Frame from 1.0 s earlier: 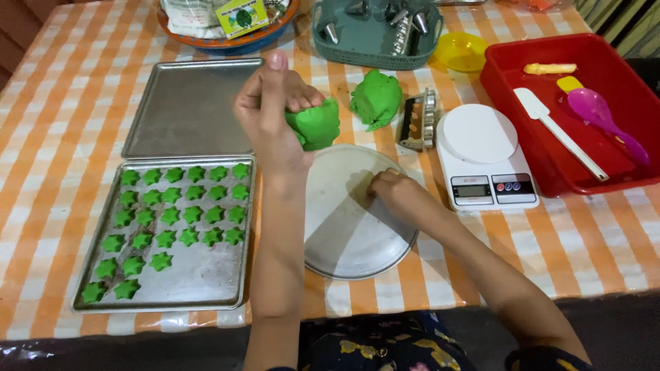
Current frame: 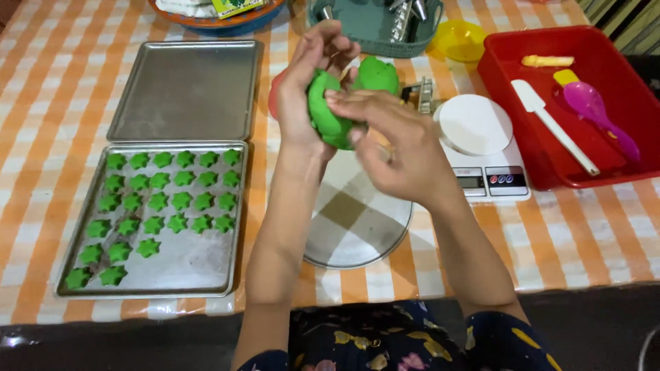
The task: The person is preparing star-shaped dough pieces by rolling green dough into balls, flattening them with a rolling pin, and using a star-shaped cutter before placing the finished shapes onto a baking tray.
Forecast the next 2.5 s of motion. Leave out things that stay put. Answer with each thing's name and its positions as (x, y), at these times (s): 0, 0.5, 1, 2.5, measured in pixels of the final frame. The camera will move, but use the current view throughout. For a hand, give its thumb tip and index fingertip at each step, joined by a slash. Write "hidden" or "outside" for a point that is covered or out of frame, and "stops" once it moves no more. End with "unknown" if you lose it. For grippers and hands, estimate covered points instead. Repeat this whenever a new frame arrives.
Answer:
green dough lump: (329, 111) (391, 166) (416, 148) (336, 120)
left hand: (319, 43)/(334, 30) (411, 85)/(465, 93) (424, 92)/(450, 115) (326, 52)/(355, 36)
right hand: (358, 130)/(332, 107) (427, 120)/(396, 155) (492, 113)/(478, 106) (361, 133)/(358, 125)

